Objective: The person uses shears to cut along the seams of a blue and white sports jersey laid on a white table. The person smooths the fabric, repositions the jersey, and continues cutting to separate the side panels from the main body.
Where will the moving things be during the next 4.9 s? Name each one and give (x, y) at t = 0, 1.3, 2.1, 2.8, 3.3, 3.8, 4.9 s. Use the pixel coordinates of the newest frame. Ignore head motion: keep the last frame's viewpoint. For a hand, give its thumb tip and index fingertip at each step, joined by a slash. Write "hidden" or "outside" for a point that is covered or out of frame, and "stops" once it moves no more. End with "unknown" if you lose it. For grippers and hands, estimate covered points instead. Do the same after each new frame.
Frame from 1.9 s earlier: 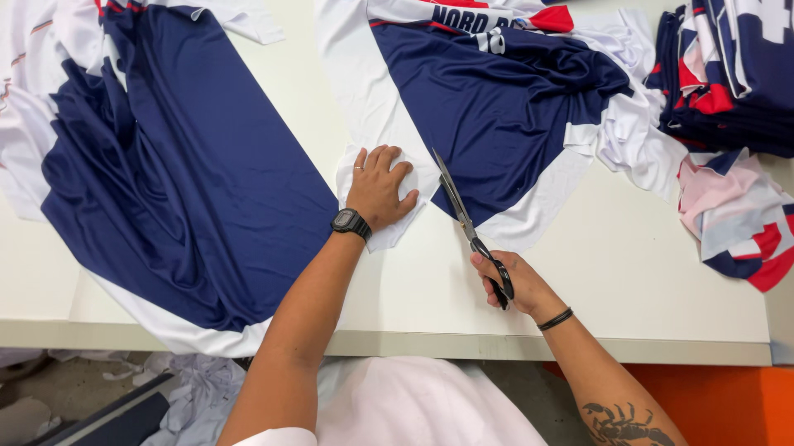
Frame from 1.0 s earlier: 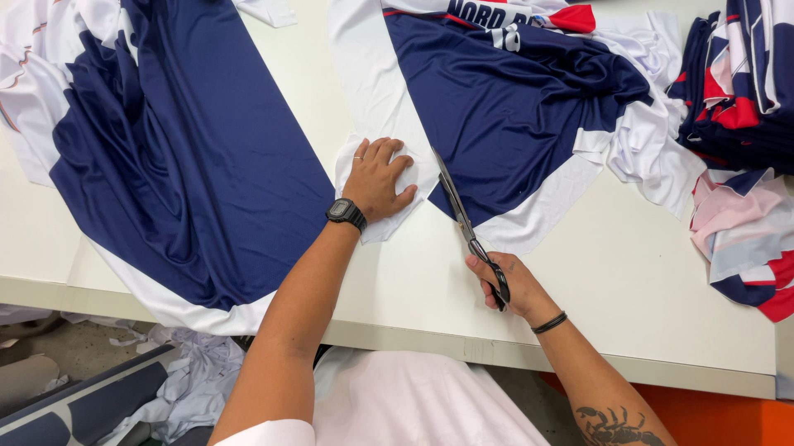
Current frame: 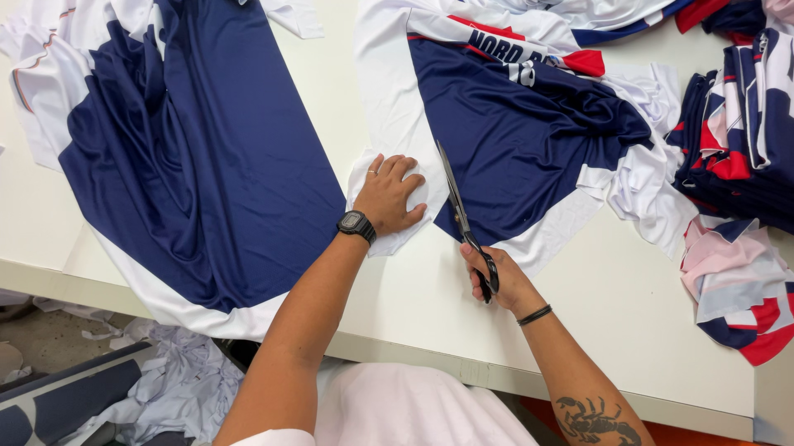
black-handled shears: (466, 233) (462, 208) (458, 186) (456, 171) (529, 230) (580, 262) (534, 272)
navy jersey panel with NORD lettering and red shoulders: (521, 134) (521, 134) (521, 134) (521, 134) (532, 150) (533, 192) (527, 170)
white fabric offcut strip: (392, 130) (392, 130) (392, 130) (392, 130) (392, 130) (402, 208) (390, 170)
left hand: (421, 208)/(419, 183) (431, 183)/(402, 138) (431, 181)/(403, 136) (432, 180)/(403, 134) (426, 214)/(400, 161) (414, 115)/(412, 102) outside
right hand: (464, 243)/(473, 270) (457, 211)/(470, 237) (448, 186)/(463, 213) (453, 178)/(462, 207) (521, 272)/(554, 250) (550, 299)/(589, 296) (500, 307)/(526, 295)

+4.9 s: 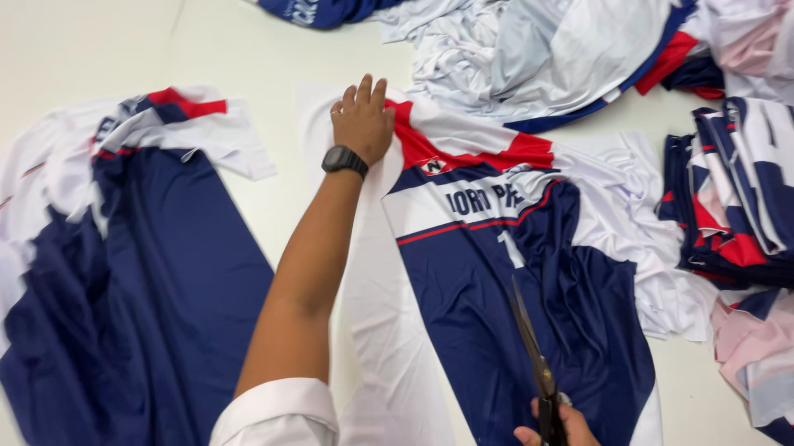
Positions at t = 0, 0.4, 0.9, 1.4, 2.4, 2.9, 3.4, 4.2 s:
black-handled shears: (543, 372) outside outside (439, 417) (437, 407) (429, 384) (424, 374) (410, 343)
navy jersey panel with NORD lettering and red shoulders: (509, 273) (510, 297) stops
white fabric offcut strip: (370, 297) (360, 339) stops
left hand: (390, 120)/(380, 88) (411, 390)/(378, 328) (406, 385)/(365, 317) (407, 373)/(364, 312) stops
right hand: (518, 422)/(541, 400) outside outside (439, 437)/outside (429, 424)/(446, 444) (428, 399)/(440, 422) (419, 382)/(435, 406) (406, 351)/(421, 376)

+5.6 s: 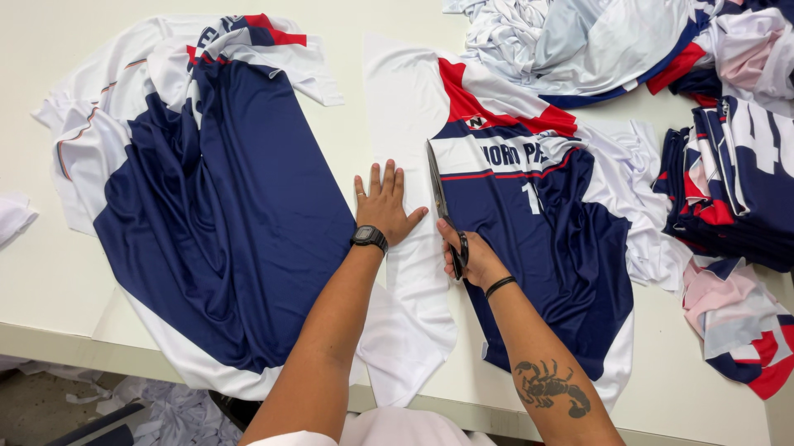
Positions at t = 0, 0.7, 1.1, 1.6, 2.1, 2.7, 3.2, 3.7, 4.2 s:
black-handled shears: (444, 216) (440, 195) (452, 215) (605, 344) (552, 322) (456, 393) (402, 403) (393, 391) (410, 345)
navy jersey panel with NORD lettering and red shoulders: (536, 221) (536, 221) (536, 221) (546, 252) (549, 272) (542, 284) (538, 285) (546, 281) (545, 274)
white fabric offcut strip: (407, 235) (407, 235) (407, 235) (407, 282) (336, 212) (330, 216) (332, 208) stops
left hand: (425, 209)/(399, 169) (424, 211)/(397, 169) (426, 210)/(398, 168) (416, 341)/(415, 318) (342, 171)/(343, 148) (369, 226)/(355, 186) (441, 145)/(448, 131) (441, 141)/(431, 108) (404, 255)/(398, 207)
right hand: (439, 220)/(447, 247) (437, 196)/(443, 225) (450, 227)/(459, 250) (595, 396)/(622, 376) (524, 353)/(569, 347) (443, 412)/(440, 426) (376, 438)/outside (379, 418)/(370, 441) (399, 363)/(389, 386)

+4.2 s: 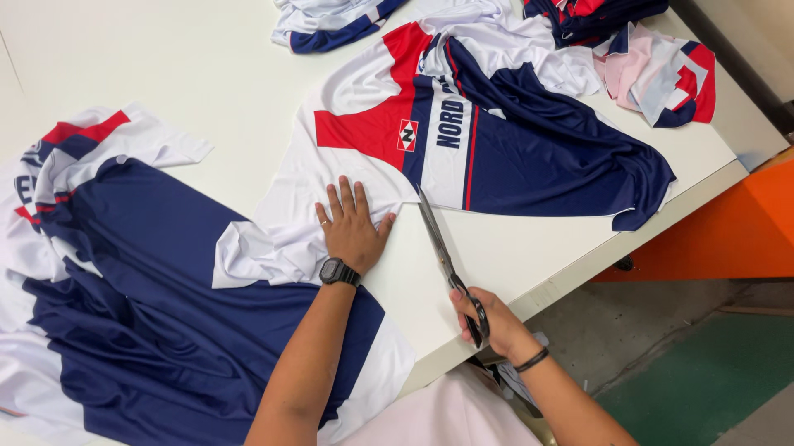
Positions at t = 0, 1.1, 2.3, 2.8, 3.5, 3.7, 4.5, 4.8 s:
black-handled shears: (450, 273) (467, 260) (460, 225) (462, 218) (456, 205) (455, 202) (450, 177) (440, 172)
right hand: (453, 291)/(459, 312) (467, 278)/(479, 292) (467, 243)/(484, 255) (476, 228)/(493, 243) (466, 211)/(483, 226) (466, 210)/(485, 221) (462, 183)/(483, 192) (452, 179)/(476, 185)

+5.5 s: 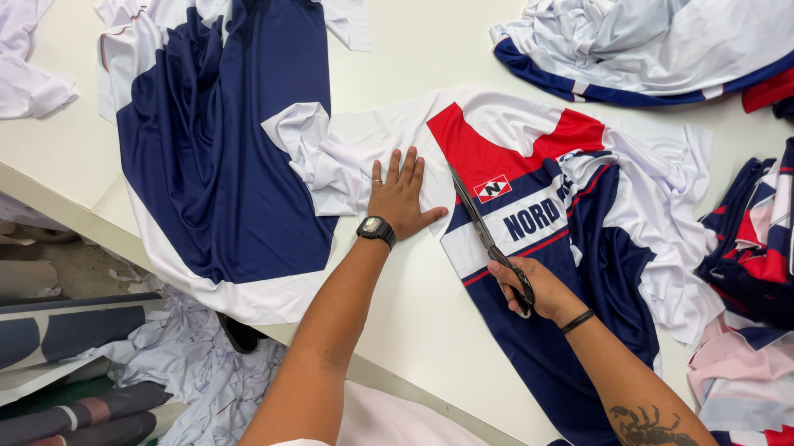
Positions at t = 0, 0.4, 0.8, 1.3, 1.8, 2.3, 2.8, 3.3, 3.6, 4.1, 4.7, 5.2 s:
black-handled shears: (488, 242) (486, 221) (484, 218) (472, 196) (471, 192) (465, 182) (462, 171) (449, 155) (444, 155) (548, 243) (580, 349) outside
navy jersey panel with NORD lettering and red shoulders: (564, 254) (564, 254) (564, 254) (564, 254) (564, 254) (564, 254) (564, 254) (564, 254) (564, 254) (564, 254) (532, 297) (611, 369)
white fabric offcut strip: (350, 155) (350, 155) (350, 155) (350, 155) (350, 155) (350, 155) (350, 155) (350, 155) (350, 155) (374, 303) hidden hidden
right hand: (487, 259)/(505, 284) (488, 236)/(502, 261) (484, 238)/(503, 259) (477, 211)/(490, 237) (476, 207)/(489, 232) (467, 197)/(483, 219) (467, 181)/(479, 207) (454, 163)/(468, 191) (445, 167)/(464, 187) (519, 280)/(546, 277) (549, 371)/(593, 374) outside

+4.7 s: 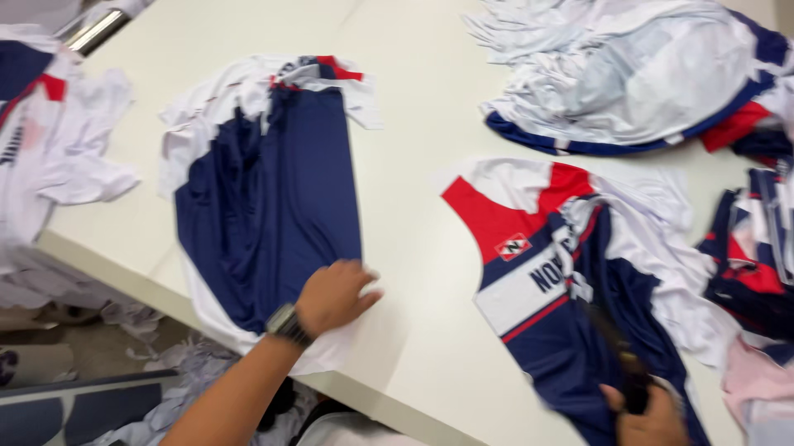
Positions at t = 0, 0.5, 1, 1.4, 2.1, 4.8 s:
black-handled shears: (624, 357) outside (551, 360) (374, 281) (484, 299) outside
navy jersey panel with NORD lettering and red shoulders: (583, 291) (660, 368) (640, 332) (639, 331) (639, 331) (388, 259)
navy jersey panel with white margins: (267, 204) (267, 204) (310, 205) (306, 204) (282, 127) (171, 148)
left hand: (375, 300)/(369, 284) (313, 279)/(298, 245) (288, 319)/(272, 272) (272, 331)/(273, 315) (275, 232)/(284, 209) (248, 295)/(256, 283)
right hand: (601, 383)/(642, 379) outside (643, 396)/(665, 376) (382, 307)/(398, 295) (479, 332)/(506, 324) (771, 421)/outside

